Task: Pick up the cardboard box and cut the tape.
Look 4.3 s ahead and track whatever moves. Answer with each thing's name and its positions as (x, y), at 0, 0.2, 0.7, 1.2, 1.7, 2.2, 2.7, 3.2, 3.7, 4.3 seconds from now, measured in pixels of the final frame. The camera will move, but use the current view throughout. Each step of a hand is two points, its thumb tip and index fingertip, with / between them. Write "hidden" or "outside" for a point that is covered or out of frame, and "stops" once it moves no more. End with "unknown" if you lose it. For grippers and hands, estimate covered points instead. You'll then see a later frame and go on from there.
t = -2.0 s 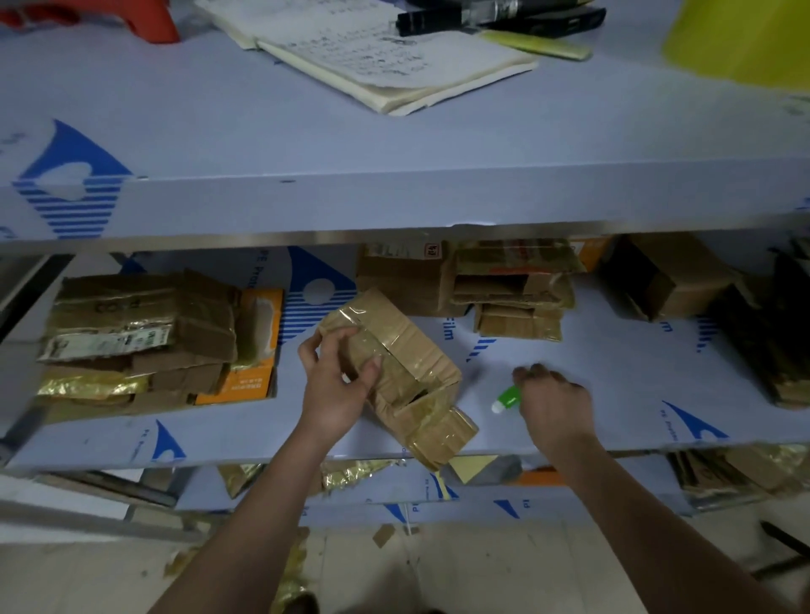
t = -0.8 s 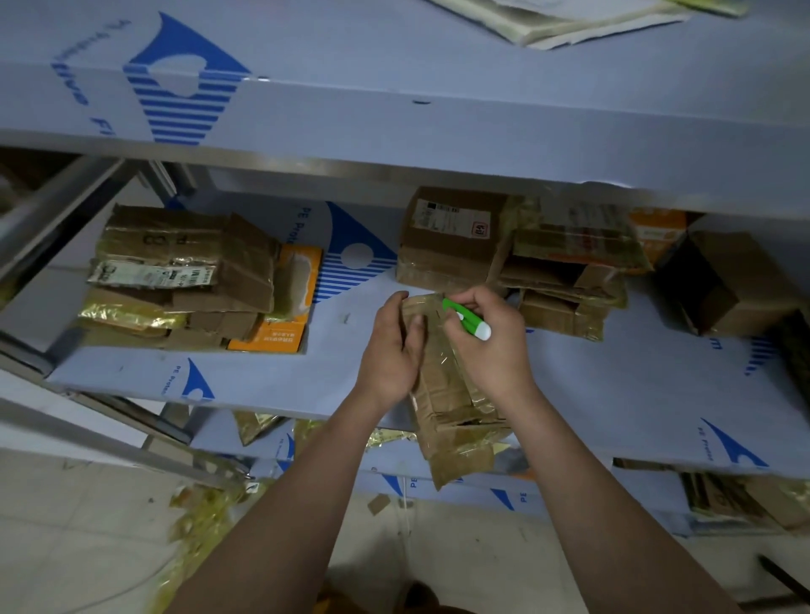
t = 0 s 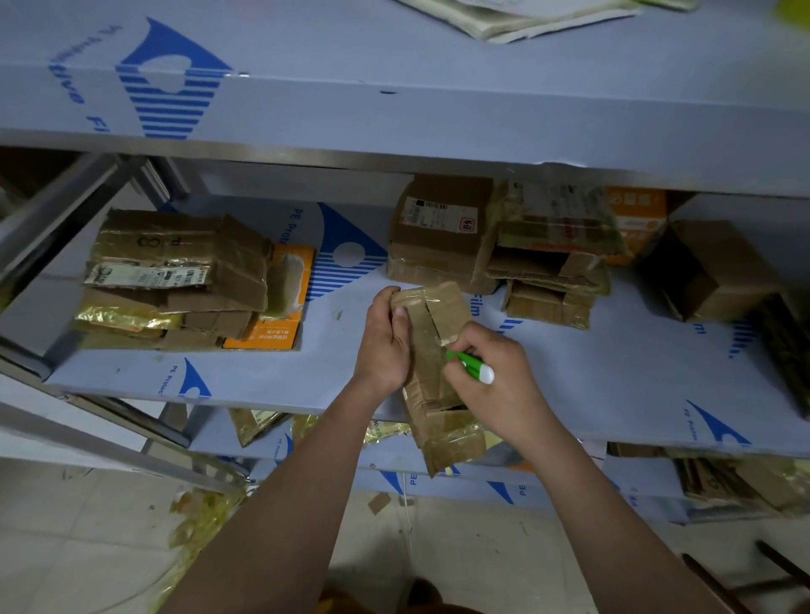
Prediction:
small taped brown cardboard box: (437, 365) (440, 365) (436, 365) (440, 366) (442, 366) (424, 368) (397, 328) (405, 343) stops
green utility knife: (471, 365) (473, 334) (470, 370) (497, 414) (533, 404) (549, 387) (492, 357) (501, 362) (481, 339) (479, 332)
left hand: (402, 303)/(401, 292) (403, 303)/(402, 292) (402, 304)/(407, 295) (402, 304)/(407, 296) (402, 302)/(407, 295) (353, 324)/(344, 325) (352, 354)/(315, 320) (406, 337)/(379, 299) (397, 326)/(374, 297) (395, 322)/(372, 288)
right hand: (450, 363)/(458, 366) (451, 332)/(455, 327) (449, 366)/(459, 366) (474, 407)/(484, 408) (498, 398)/(508, 409) (529, 367)/(535, 364) (473, 339)/(473, 338) (482, 346)/(484, 342) (461, 329)/(465, 326) (460, 327)/(464, 322)

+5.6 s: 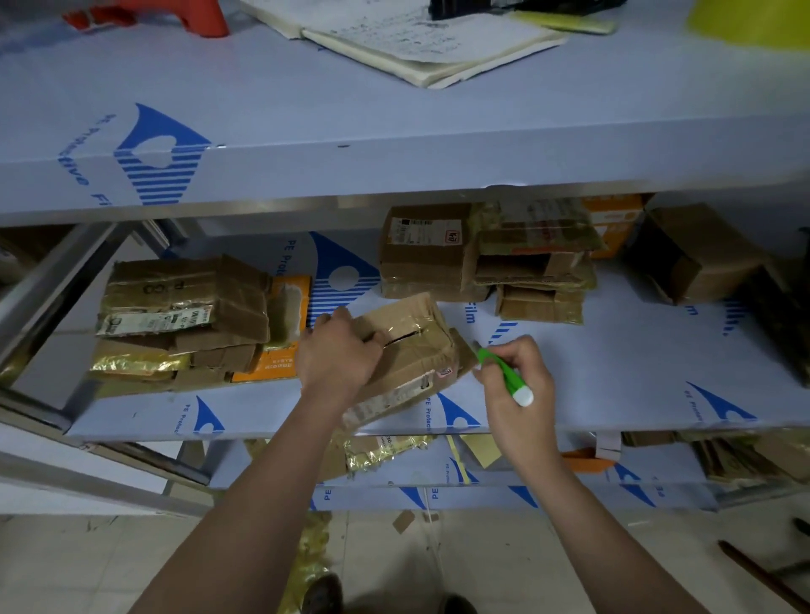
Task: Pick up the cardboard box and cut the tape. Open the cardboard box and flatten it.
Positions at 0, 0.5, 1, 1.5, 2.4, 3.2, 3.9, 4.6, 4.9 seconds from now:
small taped brown cardboard box: (399, 358) (418, 370) (419, 371) (417, 366) (415, 369) (413, 368) (408, 365) (406, 354) (419, 356)
green utility knife: (505, 375) (515, 386) (532, 373) (526, 384) (543, 404) (550, 456) (600, 416) (605, 407) (605, 407)
left hand: (380, 326)/(350, 328) (380, 343)/(372, 324) (419, 353)/(420, 316) (442, 377)/(422, 321) (428, 384)/(420, 322) (421, 389)/(414, 327) (402, 359)/(349, 314) (405, 358)/(392, 351) (411, 357)/(392, 347)
right hand: (485, 360)/(485, 362) (487, 375)/(488, 369) (497, 354)/(500, 350) (492, 365)/(493, 363) (491, 371)/(492, 370) (480, 409)/(484, 411) (539, 381)/(555, 368) (500, 346)/(497, 311) (438, 374)/(450, 333)

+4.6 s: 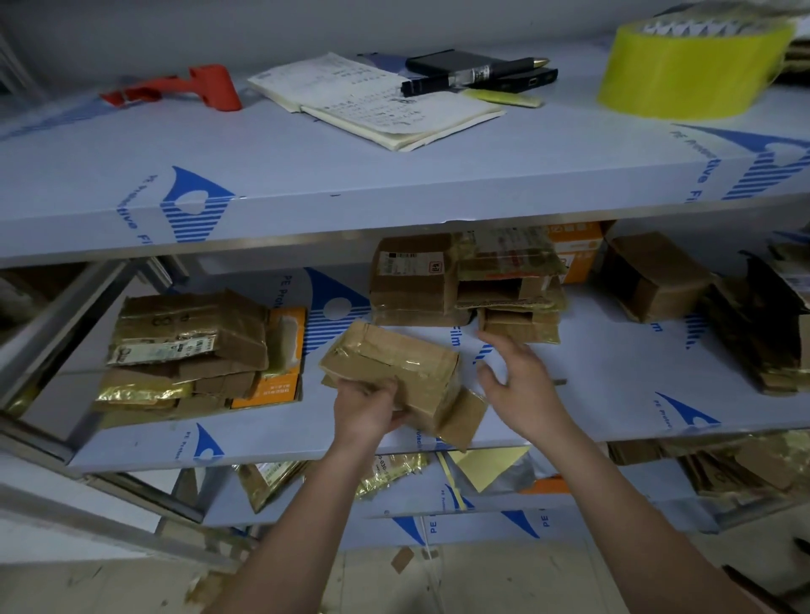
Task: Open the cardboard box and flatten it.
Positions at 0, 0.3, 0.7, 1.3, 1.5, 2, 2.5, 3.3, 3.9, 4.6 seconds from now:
small taped brown cardboard box: (395, 373) (407, 374) (411, 355) (425, 360) (423, 362) (418, 369) (438, 368) (423, 396) (417, 399) (443, 387)
left hand: (394, 377)/(382, 371) (400, 375)/(382, 368) (399, 375)/(378, 329) (401, 390)/(399, 332) (400, 391)/(397, 333) (391, 396)/(382, 343) (409, 389)/(409, 328) (419, 352)/(410, 315) (413, 362)/(396, 317) (409, 368)/(402, 345)
right hand: (480, 362)/(476, 330) (424, 389)/(434, 352) (427, 381)/(445, 353) (426, 380)/(458, 366) (429, 380)/(456, 364) (447, 396)/(454, 374) (439, 340)/(491, 286) (433, 364)/(455, 328) (444, 367)/(448, 325) (496, 355)/(527, 338)

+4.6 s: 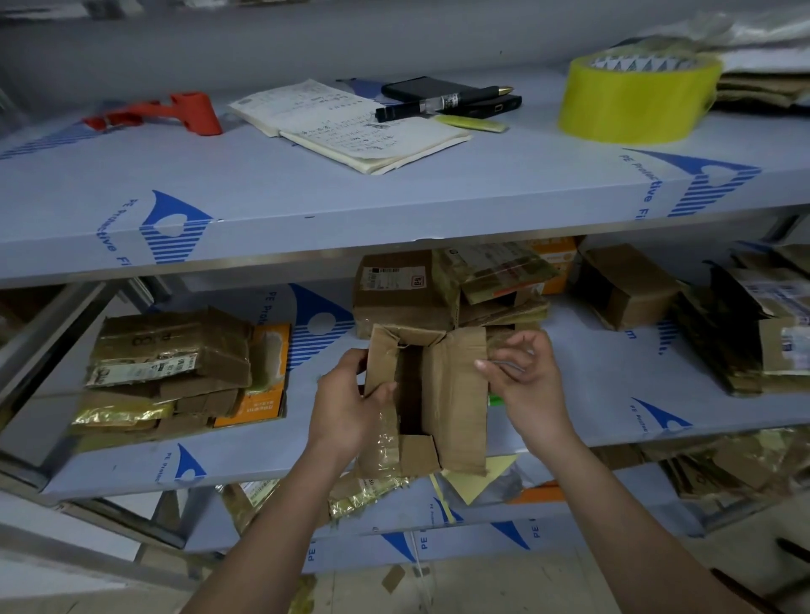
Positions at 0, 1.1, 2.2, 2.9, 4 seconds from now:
small taped brown cardboard box: (424, 399) (417, 408) (418, 426) (407, 421) (369, 427)
left hand: (391, 381)/(383, 358) (419, 397)/(396, 340) (398, 388)/(394, 376) (392, 398)/(391, 359) (349, 409)/(283, 357)
right hand: (475, 365)/(504, 348) (470, 374)/(468, 386) (479, 422)/(470, 388) (439, 372)/(470, 361) (436, 402)/(425, 353)

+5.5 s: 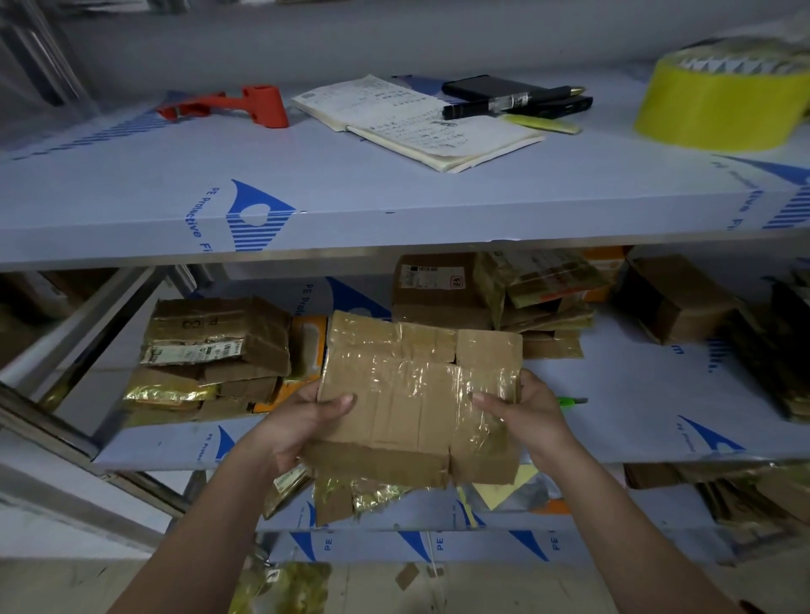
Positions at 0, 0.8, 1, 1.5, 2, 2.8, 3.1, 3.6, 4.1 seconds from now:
small taped brown cardboard box: (415, 399) (251, 322) (228, 334) (222, 356) (231, 356) (379, 384) (700, 460) outside outside
stack of flattened cardboard with an orange sheet: (218, 357) (218, 357) (218, 357) (218, 357) (223, 399) (406, 503) outside outside outside
left hand: (358, 398)/(360, 385) (173, 346)/(152, 332) (179, 352)/(175, 331) (225, 384)/(229, 357) (210, 364)/(170, 358) (331, 384)/(313, 354) (630, 431)/(573, 383) outside outside
right hand: (462, 392)/(494, 373) (330, 337)/(321, 317) (281, 344)/(279, 328) (281, 371)/(276, 351) (276, 368)/(280, 354) (438, 416)/(473, 407) (807, 550)/(795, 523) outside outside

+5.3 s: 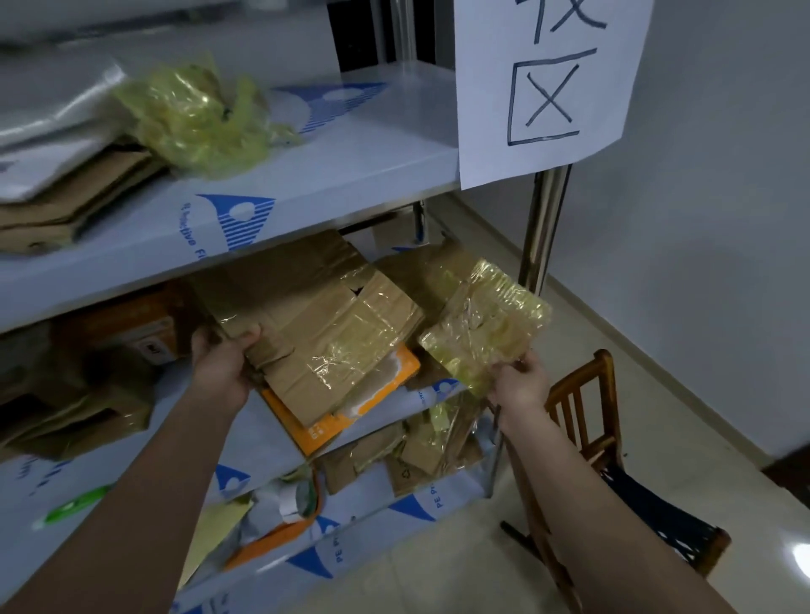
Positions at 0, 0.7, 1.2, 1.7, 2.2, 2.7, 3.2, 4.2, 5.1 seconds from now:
small taped brown cardboard box: (310, 323) (320, 330) (307, 376) (341, 342) (292, 345) (341, 348) (407, 337) (413, 354) (413, 354)
stack of flattened cardboard with an orange sheet: (335, 418) (325, 421) (319, 422) (350, 360) (312, 359) (360, 352) (413, 340) (423, 330) (423, 330)
flattened cardboard covered in yellow tape: (485, 323) (419, 269) (337, 324) (367, 283) (318, 284) (364, 270) (413, 273) stops
left hand: (259, 328)/(225, 314) (284, 327)/(242, 319) (308, 334)/(266, 323) (328, 274)/(303, 280) (265, 276)/(244, 272) (308, 287)/(294, 280) (380, 294)/(361, 277) (411, 308)/(378, 288) (302, 319)/(278, 296)
right hand: (493, 361)/(497, 343) (410, 312)/(422, 303) (346, 363)/(360, 366) (386, 303)/(412, 266) (345, 297)/(360, 263) (425, 286)/(446, 238) (470, 302)/(485, 270) (429, 311)/(433, 290) (357, 307)/(355, 275)

